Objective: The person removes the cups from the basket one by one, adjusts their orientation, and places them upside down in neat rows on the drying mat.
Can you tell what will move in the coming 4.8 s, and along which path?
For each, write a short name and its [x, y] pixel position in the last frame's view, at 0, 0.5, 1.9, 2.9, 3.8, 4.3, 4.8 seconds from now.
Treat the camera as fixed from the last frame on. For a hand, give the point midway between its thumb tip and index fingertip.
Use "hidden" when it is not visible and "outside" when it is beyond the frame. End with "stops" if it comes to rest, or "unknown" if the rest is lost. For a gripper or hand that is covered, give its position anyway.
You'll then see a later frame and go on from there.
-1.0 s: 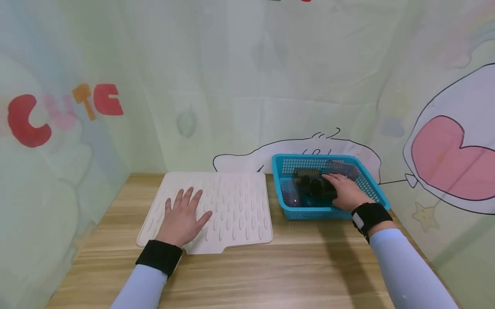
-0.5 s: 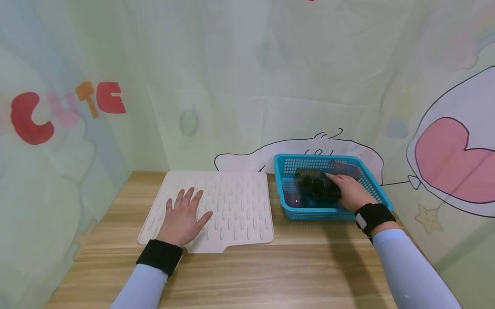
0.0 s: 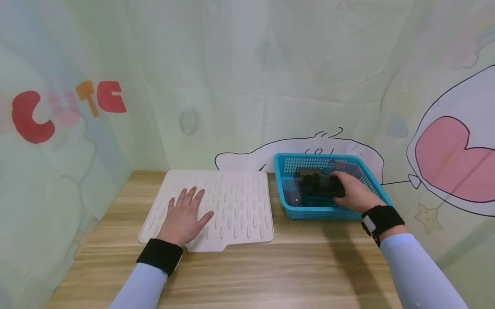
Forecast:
dark gray translucent cup: [330, 185] [317, 185] [272, 201] [263, 205] [255, 201] [253, 202] [250, 205]
left hand: [199, 201] [204, 200] [242, 202] [247, 206] [243, 204] [231, 197] [238, 190]
right hand: [321, 186] [305, 185] [264, 197] [258, 197] [250, 195] [246, 197] [242, 200]

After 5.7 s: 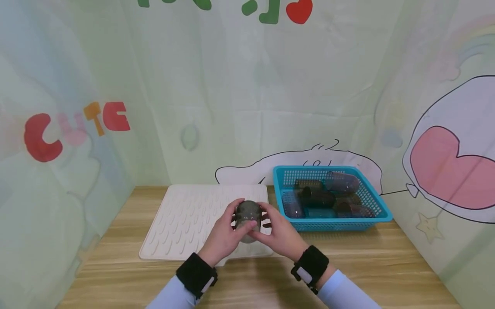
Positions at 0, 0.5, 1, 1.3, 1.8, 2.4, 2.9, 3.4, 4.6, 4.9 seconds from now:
dark gray translucent cup: [248, 221] [239, 218] [229, 210] [221, 203] [202, 191] [187, 183] [179, 184] stops
left hand: [241, 209] [232, 208] [222, 200] [212, 193] [191, 182] [174, 174] [166, 176] stops
right hand: [242, 216] [249, 227] [249, 252] [249, 257] stops

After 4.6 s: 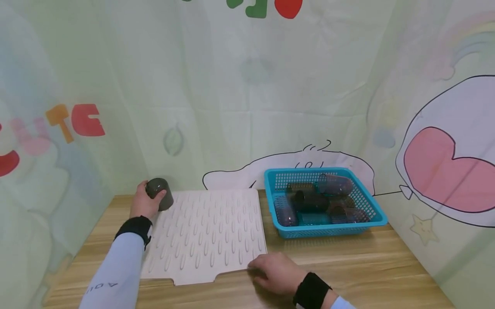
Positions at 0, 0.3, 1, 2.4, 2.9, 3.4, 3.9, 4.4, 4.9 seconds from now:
left hand: [147, 186] [145, 185] [161, 193] [212, 269] stops
right hand: [242, 272] [242, 272] [243, 271] [242, 270] [244, 268] [253, 251] [286, 215] [314, 192] [326, 183]

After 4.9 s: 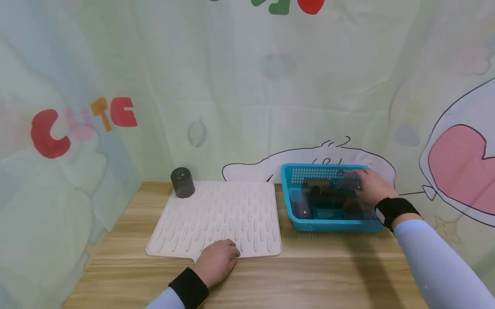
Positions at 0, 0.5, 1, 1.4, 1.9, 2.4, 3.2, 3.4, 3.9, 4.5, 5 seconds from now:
pink translucent cup: [353, 180] [352, 180] [350, 179] [350, 180] [350, 179] [350, 180] [338, 181] [333, 184] [319, 189] [300, 196] [285, 204]
right hand: [343, 180] [345, 181] [345, 181] [345, 181] [345, 181] [343, 181] [329, 182] [324, 184] [308, 189] [289, 196] [276, 203]

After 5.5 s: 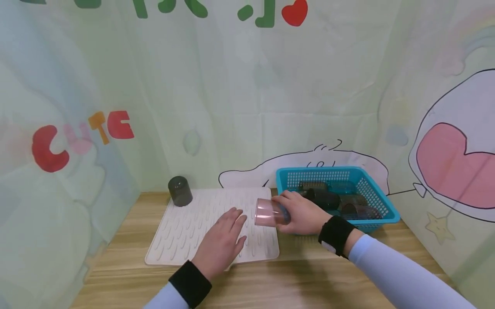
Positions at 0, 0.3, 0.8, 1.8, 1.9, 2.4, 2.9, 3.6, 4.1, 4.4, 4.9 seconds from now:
pink translucent cup: [272, 213] [269, 217] [266, 223] [258, 221] [257, 222] [255, 223] [253, 224] [249, 230] [248, 232] [245, 229] [238, 222]
left hand: [237, 226] [251, 225] [254, 226] [244, 222] [243, 222] [242, 221] [241, 219] [242, 217] [241, 219] [237, 217] [230, 211]
right hand: [264, 213] [261, 217] [259, 223] [256, 216] [255, 216] [252, 214] [249, 217] [242, 223] [242, 225] [248, 226] [252, 243]

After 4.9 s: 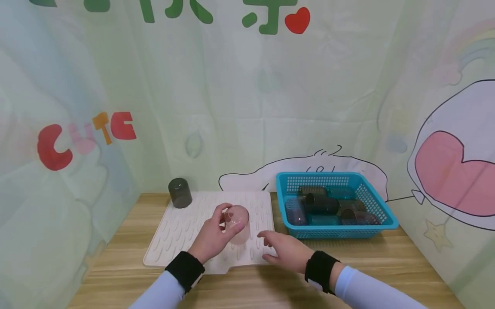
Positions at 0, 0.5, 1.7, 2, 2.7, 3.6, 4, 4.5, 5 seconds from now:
pink translucent cup: [237, 224] [231, 214] [202, 189] [203, 191] [205, 193] stops
left hand: [230, 213] [223, 204] [192, 181] [192, 181] [195, 184] [197, 184] [196, 184] [201, 185] [215, 212]
right hand: [251, 246] [254, 260] stops

